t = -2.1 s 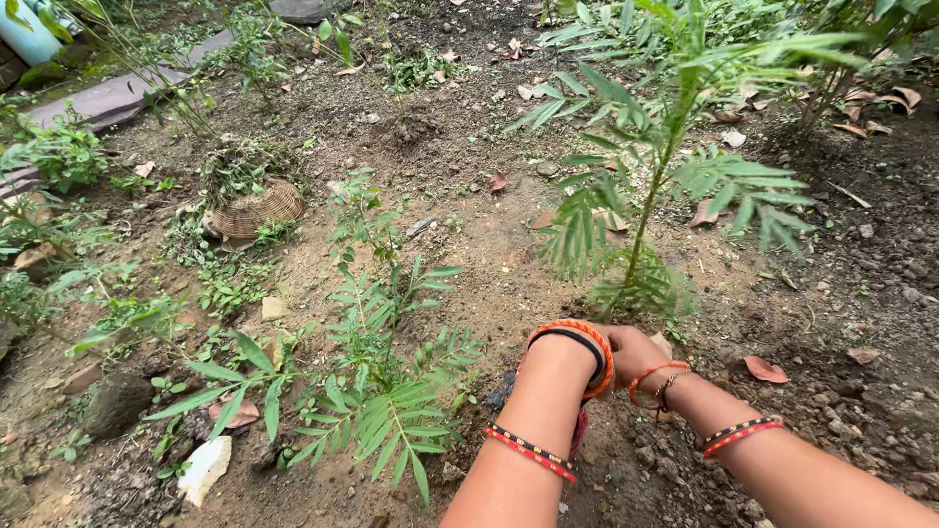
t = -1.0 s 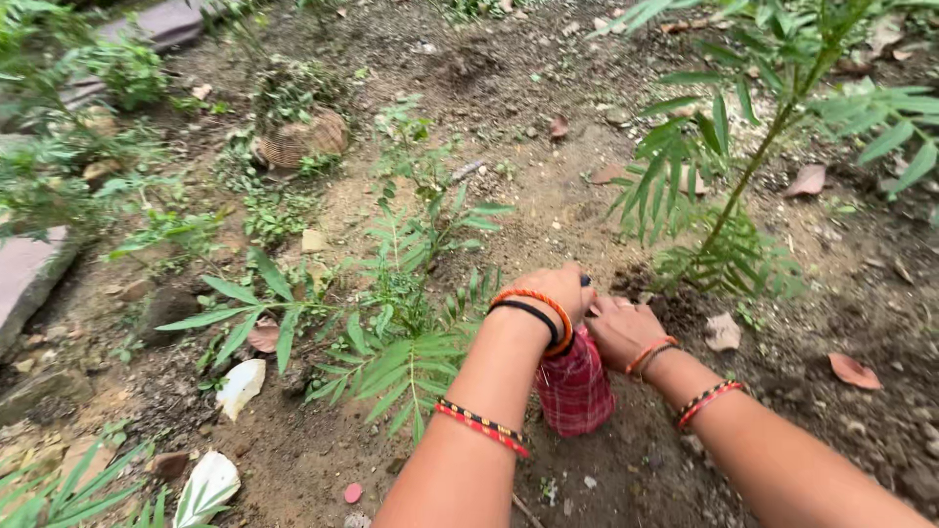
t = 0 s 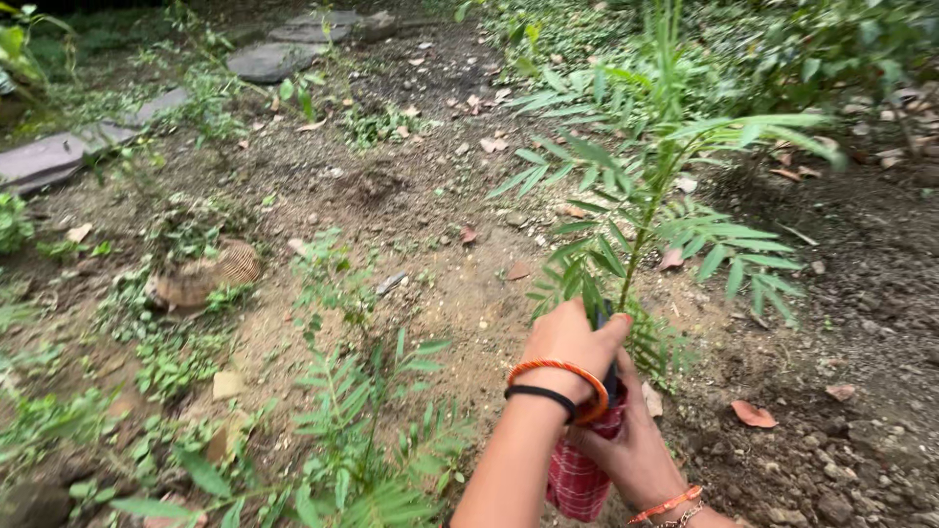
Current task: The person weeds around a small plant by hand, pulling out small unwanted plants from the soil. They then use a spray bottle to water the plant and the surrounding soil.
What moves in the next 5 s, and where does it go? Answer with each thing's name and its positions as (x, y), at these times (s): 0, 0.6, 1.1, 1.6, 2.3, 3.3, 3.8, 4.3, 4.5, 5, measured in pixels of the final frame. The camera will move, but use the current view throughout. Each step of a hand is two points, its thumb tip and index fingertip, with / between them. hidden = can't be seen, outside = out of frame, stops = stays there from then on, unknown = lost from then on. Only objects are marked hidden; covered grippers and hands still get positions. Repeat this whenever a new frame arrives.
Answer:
spray bottle in red plaid cloth: (587, 433) (645, 413) (659, 431) (667, 464) (668, 475) (657, 507) (662, 524) outside outside outside
left hand: (623, 320)/(589, 324) (709, 405)/(657, 304) (702, 369)/(634, 322) (701, 386)/(650, 357) (713, 398)/(629, 357) (697, 416)/(631, 393) (700, 428)/(637, 408) (693, 429)/(625, 415) (689, 433)/(633, 428) (685, 434)/(639, 438)
right hand: (568, 430)/(613, 340) (643, 373)/(644, 363) (654, 380)/(636, 371) (654, 395)/(637, 381) (648, 401)/(642, 386) (651, 411)/(636, 406) (656, 421)/(639, 418) (655, 428)/(641, 433) (654, 434)/(640, 438) (649, 440)/(639, 446)

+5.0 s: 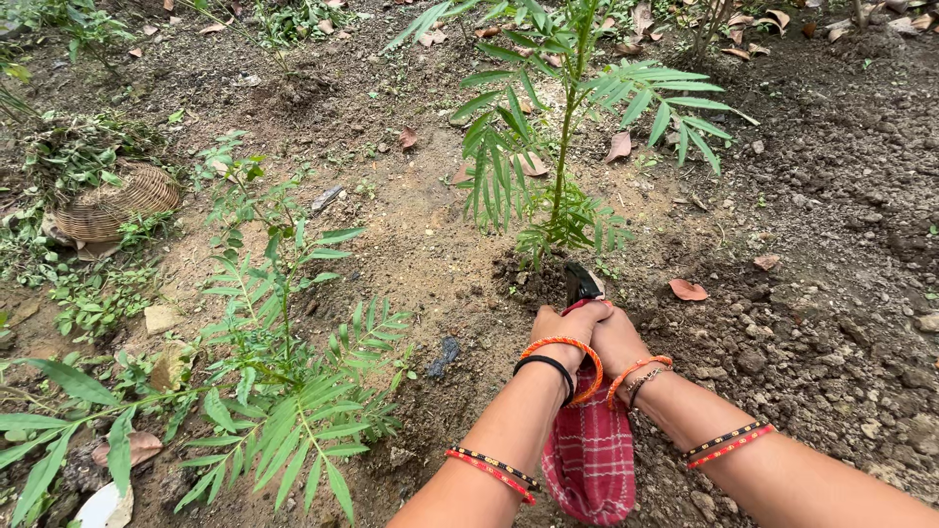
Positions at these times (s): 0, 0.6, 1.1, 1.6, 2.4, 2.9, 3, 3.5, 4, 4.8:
spray bottle in red plaid cloth: (590, 411) (592, 411) (592, 408) (596, 402) (595, 402) (598, 398) (596, 398) (595, 395) (592, 390) (586, 371)
left hand: (605, 306)/(568, 318) (603, 307)/(565, 318) (606, 306)/(564, 316) (605, 301)/(563, 311) (605, 302)/(562, 310) (607, 298)/(558, 306) (606, 297)/(558, 305) (606, 298)/(558, 303) (608, 294)/(556, 295) (619, 286)/(569, 278)
right hand: (578, 318)/(569, 326) (578, 316)/(573, 327) (580, 317)/(571, 326) (578, 312)/(568, 319) (582, 312)/(579, 323) (583, 309)/(579, 318) (583, 310)/(579, 318) (583, 307)/(579, 315) (576, 307)/(568, 312) (584, 294)/(578, 298)

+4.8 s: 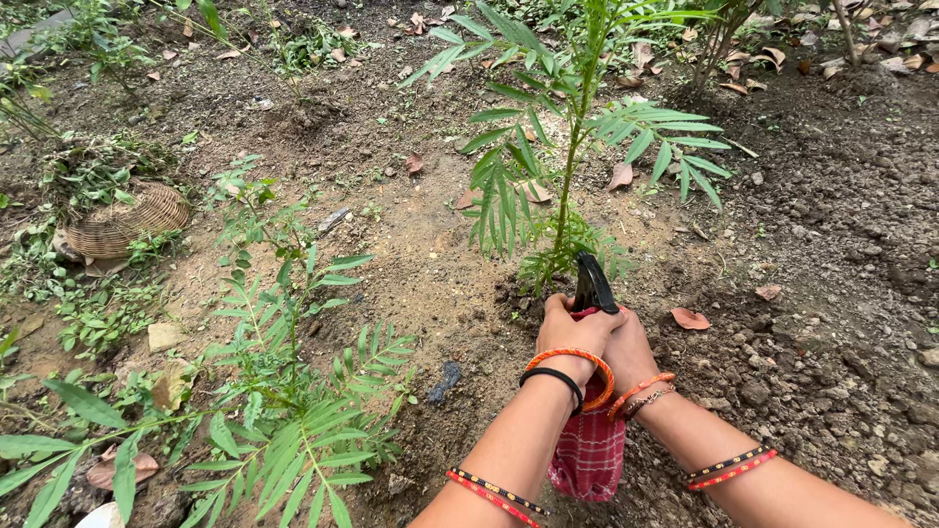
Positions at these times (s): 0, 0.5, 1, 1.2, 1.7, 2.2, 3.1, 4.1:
spray bottle in red plaid cloth: (590, 399) (592, 392) (589, 377) (594, 371) (595, 350) (596, 343) (587, 403) (601, 456)
left hand: (623, 315)/(573, 305) (624, 311)/(572, 296) (621, 298)/(574, 280) (621, 290)/(581, 272) (632, 270)/(588, 246) (635, 264)/(592, 236) (609, 309)/(569, 296) (605, 351)/(576, 355)
right hand: (588, 321)/(582, 325) (588, 316)/(583, 319) (586, 305)/(585, 301) (586, 298)/(586, 290) (588, 278)/(584, 267) (591, 275)/(592, 276) (573, 326)/(571, 328) (574, 382)/(582, 376)

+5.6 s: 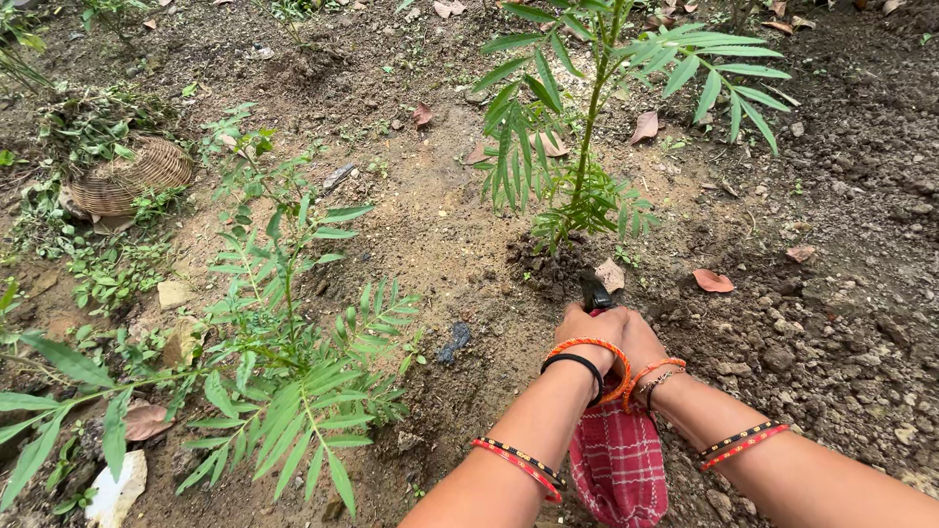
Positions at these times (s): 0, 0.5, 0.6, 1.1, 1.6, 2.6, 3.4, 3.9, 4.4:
spray bottle in red plaid cloth: (613, 418) (615, 411) (613, 411) (610, 406) (614, 405) (607, 401) (614, 403) (580, 364) (513, 316)
left hand: (622, 311)/(587, 313) (620, 306)/(587, 310) (618, 308)/(586, 310) (618, 304)/(585, 306) (617, 303)/(580, 305) (612, 301)/(578, 300) (615, 301)/(584, 300) (617, 287)/(565, 259) (534, 267)/(502, 240)
right hand: (591, 336)/(599, 337) (590, 333)/(600, 335) (589, 332)/(597, 335) (591, 327)/(601, 331) (589, 330)/(604, 330) (581, 329)/(596, 323) (586, 325)/(602, 322) (575, 298)/(566, 290) (509, 258)/(503, 248)

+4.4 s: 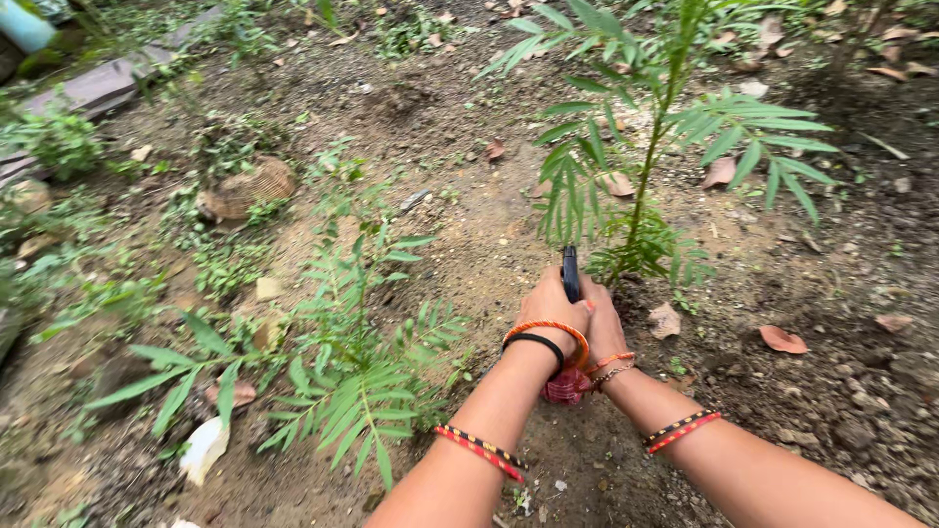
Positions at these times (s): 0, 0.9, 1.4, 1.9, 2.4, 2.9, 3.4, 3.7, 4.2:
spray bottle in red plaid cloth: (566, 349) (543, 334) (559, 335) (574, 318) (570, 308) (566, 309) (561, 311) stops
left hand: (590, 304)/(562, 275) (560, 307)/(551, 232) (584, 320)/(586, 247) (584, 311)/(592, 230) (568, 307)/(565, 229) (549, 304)/(550, 224) (546, 310)/(544, 234) (551, 313)/(552, 235) (553, 312)/(555, 235)
right hand: (569, 293)/(564, 282) (550, 314)/(547, 265) (664, 323)/(663, 291) (654, 332)/(645, 286) (633, 347)/(626, 304) (624, 339)/(616, 292) (643, 336)/(624, 304) (645, 345)/(623, 306) (632, 328)/(615, 292)

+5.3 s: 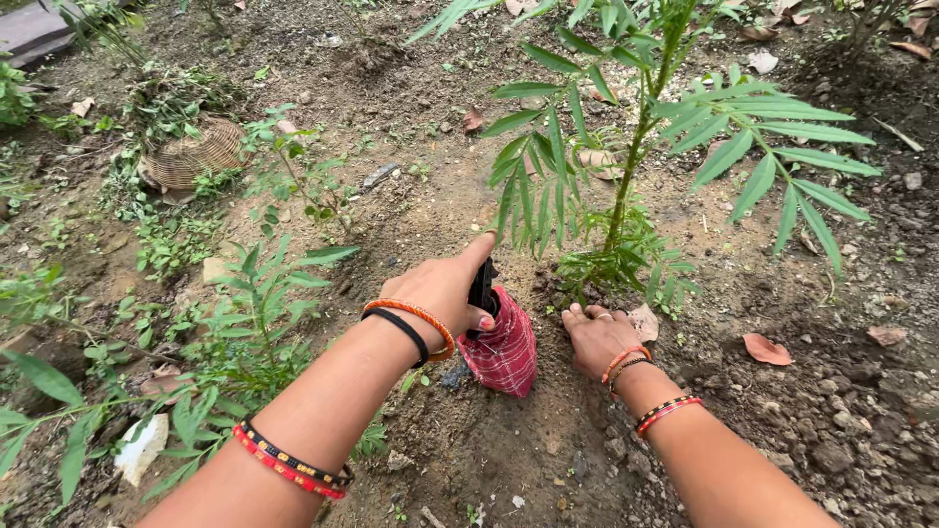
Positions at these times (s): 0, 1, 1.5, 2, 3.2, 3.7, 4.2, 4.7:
left hand: (487, 330)/(487, 239) (484, 324)/(488, 232) (481, 319)/(485, 229) (476, 310)/(481, 219) stops
right hand: (585, 345)/(569, 314) (575, 304)/(555, 269) (589, 315)/(569, 290) (619, 293)/(618, 286) (614, 316)/(598, 287) (612, 324)/(599, 291) (617, 318)/(601, 294) (609, 315)/(595, 303)

